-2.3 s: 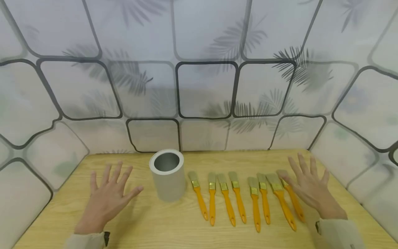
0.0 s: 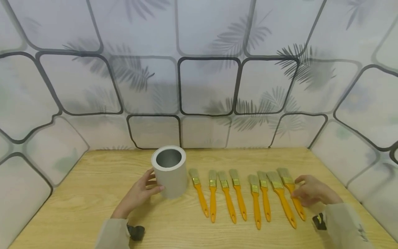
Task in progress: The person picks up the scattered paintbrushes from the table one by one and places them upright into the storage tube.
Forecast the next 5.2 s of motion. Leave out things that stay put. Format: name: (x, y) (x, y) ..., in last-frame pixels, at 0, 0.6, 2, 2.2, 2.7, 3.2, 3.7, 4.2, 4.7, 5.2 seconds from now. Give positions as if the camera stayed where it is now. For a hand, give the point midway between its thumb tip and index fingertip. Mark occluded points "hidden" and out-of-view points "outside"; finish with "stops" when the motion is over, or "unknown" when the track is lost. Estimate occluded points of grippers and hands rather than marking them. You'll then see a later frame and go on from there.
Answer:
orange-handled paintbrush: (292, 192) (293, 191) (275, 165) (269, 163) (256, 157) (245, 153) (233, 143) (219, 138) (204, 139) (186, 141)
right hand: (294, 188) (293, 186) (277, 161) (271, 159) (258, 154) (248, 150) (234, 141) (222, 137) (206, 140) (187, 144)

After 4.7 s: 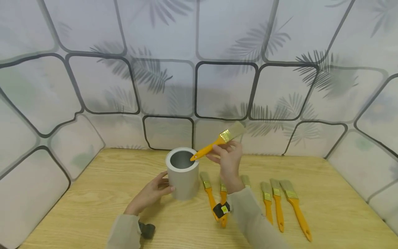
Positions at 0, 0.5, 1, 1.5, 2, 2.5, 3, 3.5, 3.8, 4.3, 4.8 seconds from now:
orange-handled paintbrush: (217, 142) (200, 143) (187, 161) stops
right hand: (219, 143) (201, 146) (211, 151) (237, 155) (262, 162) (283, 169) (295, 179) (299, 188) (299, 193) (296, 200) (295, 199)

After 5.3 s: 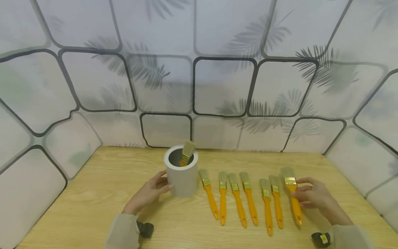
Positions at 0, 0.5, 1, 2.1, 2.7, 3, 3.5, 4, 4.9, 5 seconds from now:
wide orange-handled paintbrush: (293, 194) (291, 184) (284, 175) (261, 160) (246, 151) (237, 147) (224, 140) (209, 137) (177, 158) (177, 158)
right hand: (295, 187) (293, 180) (286, 171) (266, 158) (250, 150) (240, 146) (228, 141) (210, 139) (206, 149) (211, 150)

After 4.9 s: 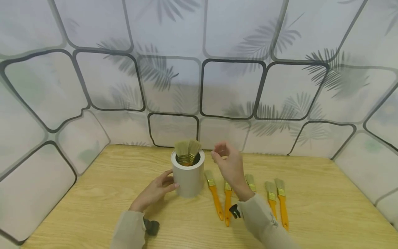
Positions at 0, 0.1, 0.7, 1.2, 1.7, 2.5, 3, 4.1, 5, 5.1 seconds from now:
narrow orange-handled paintbrush: (283, 203) (283, 203) (283, 203) (283, 203) (283, 203) (284, 203) (285, 202) (279, 184) (268, 165) (268, 163)
right hand: (213, 150) (217, 151) (245, 160) (268, 167) (281, 175) (284, 194) (283, 197) (281, 177) (272, 161) (272, 159)

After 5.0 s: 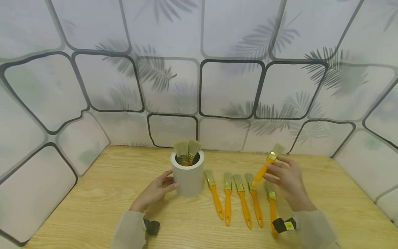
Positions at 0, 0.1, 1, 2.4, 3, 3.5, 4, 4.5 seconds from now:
narrow orange-handled paintbrush: (267, 165) (267, 162) (250, 150) (210, 140) (178, 159) stops
right hand: (271, 160) (271, 159) (256, 148) (212, 140) (216, 149) (239, 154) (257, 158) (269, 167)

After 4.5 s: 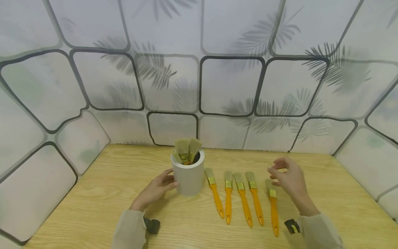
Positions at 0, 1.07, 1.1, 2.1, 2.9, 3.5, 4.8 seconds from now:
narrow orange-handled paintbrush: (274, 205) (274, 205) (274, 205) (274, 208) (270, 193) (272, 178) (270, 155)
right hand: (270, 166) (277, 190) (277, 191) (272, 200) (271, 184) (273, 170) (274, 151)

